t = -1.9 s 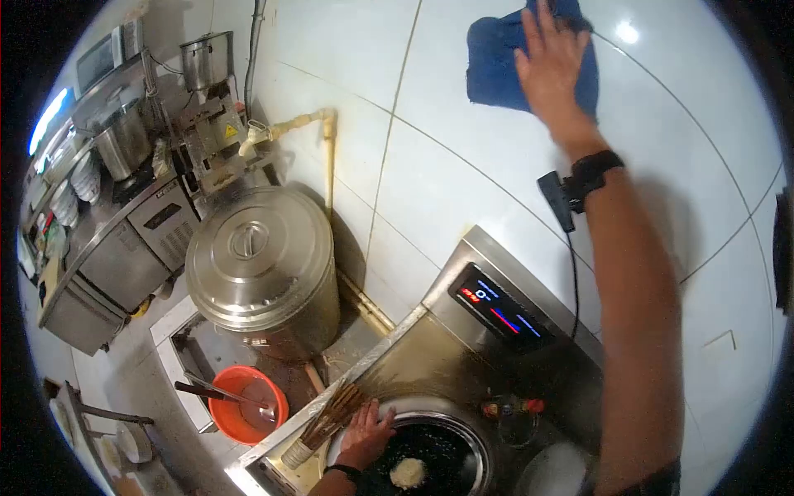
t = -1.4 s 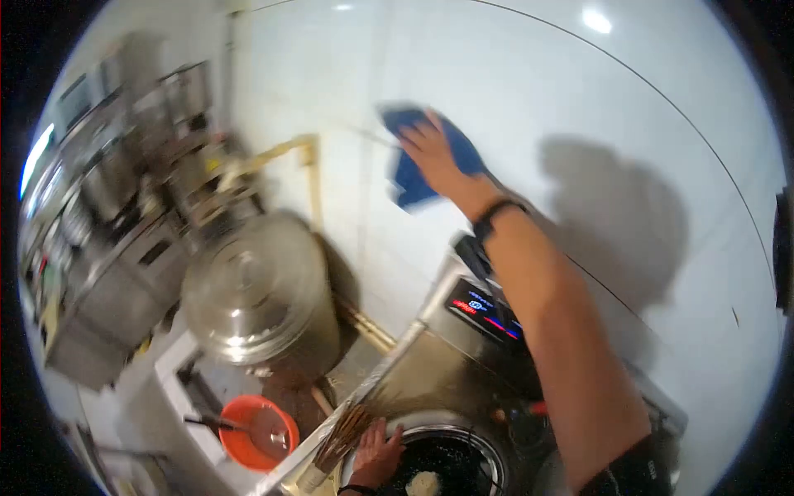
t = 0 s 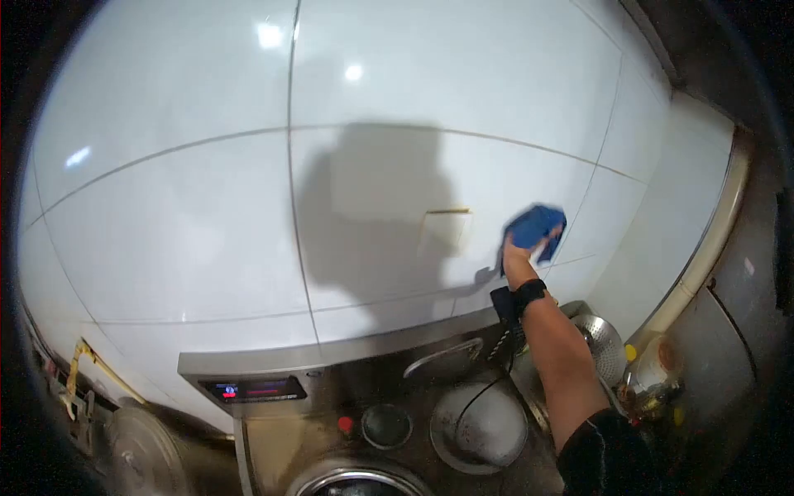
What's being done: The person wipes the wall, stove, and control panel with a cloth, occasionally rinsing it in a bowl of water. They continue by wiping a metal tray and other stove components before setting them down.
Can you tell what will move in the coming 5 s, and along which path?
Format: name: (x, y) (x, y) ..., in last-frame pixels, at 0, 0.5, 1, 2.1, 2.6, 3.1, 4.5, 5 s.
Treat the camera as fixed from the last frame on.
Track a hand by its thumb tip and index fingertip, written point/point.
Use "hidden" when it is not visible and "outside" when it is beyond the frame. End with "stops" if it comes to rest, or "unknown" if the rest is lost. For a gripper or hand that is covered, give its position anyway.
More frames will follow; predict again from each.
blue cloth: (522, 257) (565, 210) (602, 162) (611, 183) (642, 156) (553, 222) (546, 268) (501, 305)

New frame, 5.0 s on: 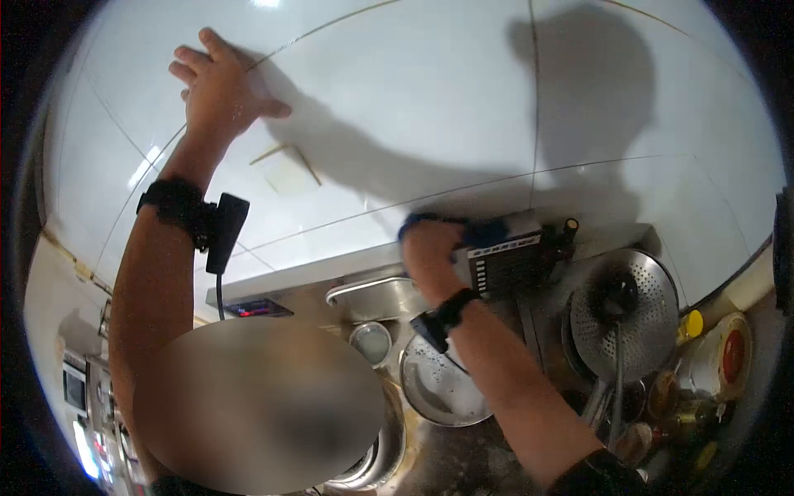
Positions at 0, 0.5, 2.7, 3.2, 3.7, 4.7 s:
blue cloth: (453, 231) (448, 188) hidden hidden (516, 230) (458, 372)
right hand: (421, 247)/(429, 236) (438, 202)/(448, 194) unknown

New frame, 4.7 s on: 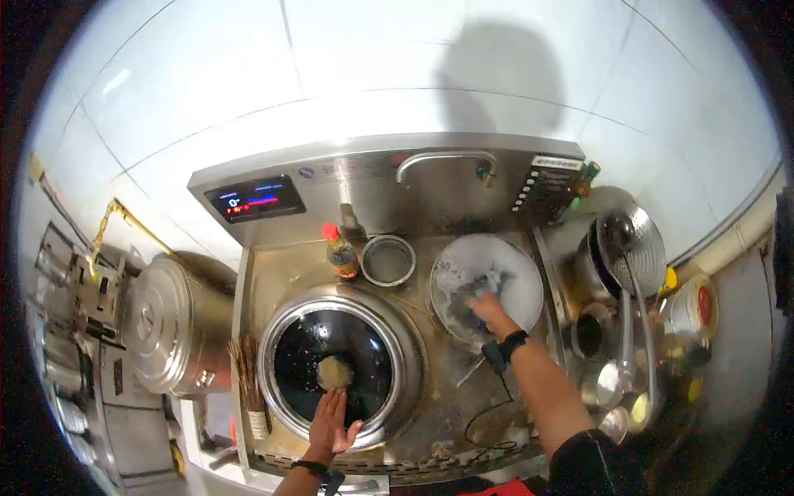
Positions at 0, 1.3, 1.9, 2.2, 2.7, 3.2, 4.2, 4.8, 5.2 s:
blue cloth: (475, 298) (315, 181) (320, 174) (401, 220) (429, 177) (472, 232) (477, 217) (527, 176) (539, 203)
left hand: (360, 422)/(341, 394) (360, 421)/(337, 392) (357, 419)/(334, 392) (357, 418)/(337, 392) (361, 420)/(337, 391) (363, 420)/(341, 395) (364, 415)/(350, 386) (366, 413)/(358, 386) (363, 416)/(349, 389)
right hand: (462, 298)/(473, 288) (315, 203)/(313, 193) (329, 188)/(327, 185) (419, 228)/(412, 228) (418, 199)/(422, 191) (478, 255)/(473, 246) (466, 218)/(473, 216) (505, 183)/(508, 184) (534, 198)/(534, 201)

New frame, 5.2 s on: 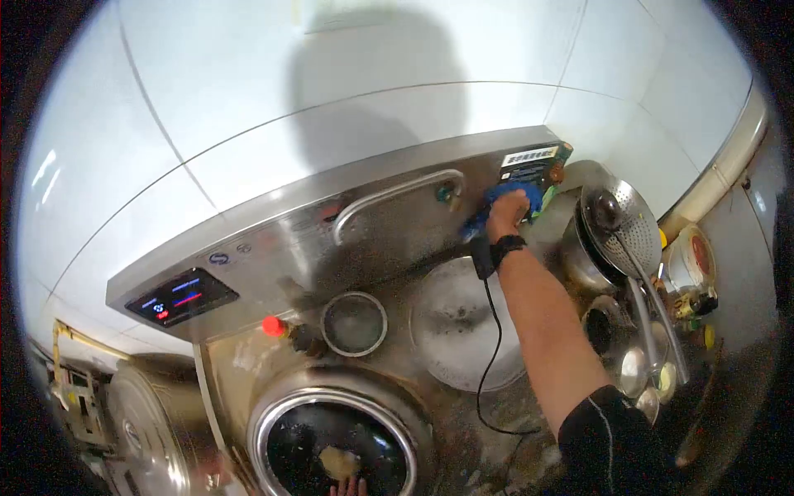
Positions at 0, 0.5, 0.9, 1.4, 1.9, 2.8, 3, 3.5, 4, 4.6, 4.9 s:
blue cloth: (509, 202) (379, 260) (447, 268) (459, 303) (438, 311) (440, 304) (448, 354) (544, 379) (528, 381) hidden hidden
left hand: outside/(363, 481) outside/(360, 481) outside/(356, 485) outside/(355, 488) outside/(353, 489) outside/(351, 488) outside/(355, 486) outside/(355, 491) outside/(352, 495) stops
right hand: (502, 198)/(502, 202) (367, 286)/(373, 282) (465, 259)/(455, 258) (469, 308)/(473, 309) (422, 335)/(427, 331) (429, 333)/(423, 319) (471, 392)/(460, 380) (576, 390)/(564, 378) (560, 376)/(547, 366) (329, 358)/(336, 334) (270, 358)/(272, 334)

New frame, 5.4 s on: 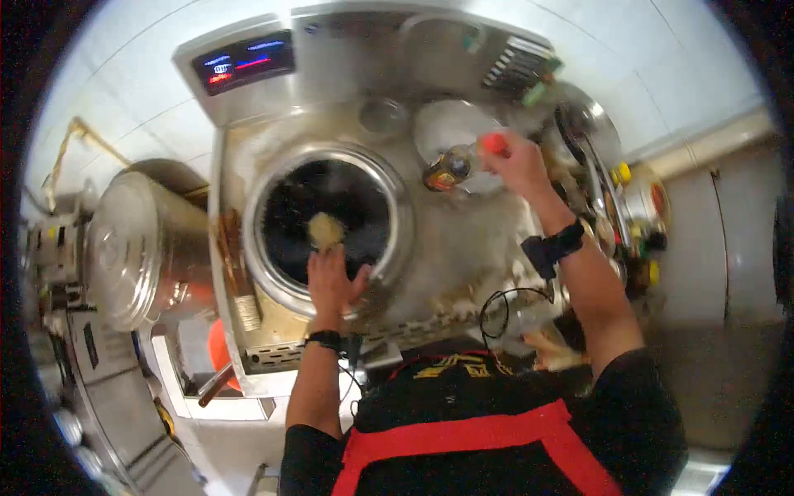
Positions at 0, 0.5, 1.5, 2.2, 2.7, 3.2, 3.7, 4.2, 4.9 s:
sauce bottle with red cap: (459, 165) (539, 232) (555, 223) stops
wooden chopstick: hidden hidden hidden (368, 149) (364, 152) hidden hidden hidden (380, 122)
left hand: (364, 268)/(339, 246) (500, 364)/(489, 359) (326, 253)/(307, 230) (315, 246)/(293, 229) stops
right hand: (482, 152)/(490, 140) (553, 222)/(560, 213) (393, 140)/(393, 134) (381, 142)/(384, 146) (377, 157)/(380, 155) (387, 130)/(391, 131) (395, 162)/(397, 163) (404, 174)/(404, 174) (388, 134)/(387, 128)

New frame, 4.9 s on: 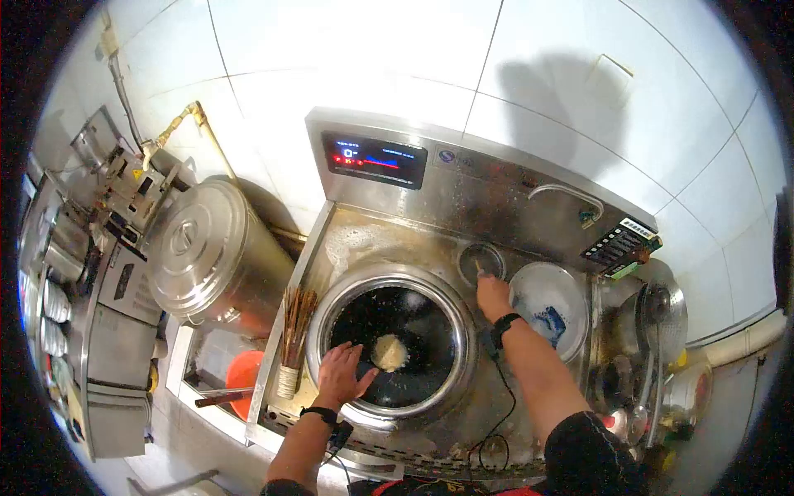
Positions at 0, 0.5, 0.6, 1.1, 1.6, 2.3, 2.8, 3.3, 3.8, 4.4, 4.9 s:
blue cloth: (550, 324) (550, 324) (550, 324) (550, 324) (550, 324) (520, 231) (443, 207) (327, 193) (475, 188) (345, 142) (380, 204)
small round metal strainer: (480, 263) (502, 371) (511, 410) (533, 432) (533, 432) (533, 432) hidden hidden hidden hidden hidden
wooden chopstick: (479, 267) (513, 366) (519, 408) (532, 449) (532, 449) (532, 449) hidden hidden hidden hidden hidden
right hand: (482, 284)/(483, 277) (504, 397)/(507, 394) (511, 437)/(513, 435) (530, 477)/(536, 467) (567, 357)/(572, 353) (520, 234)/(525, 236) (447, 222)/(443, 220) (335, 204)/(329, 201) (486, 197)/(483, 193) (351, 157)/(350, 153) (397, 213)/(390, 208)

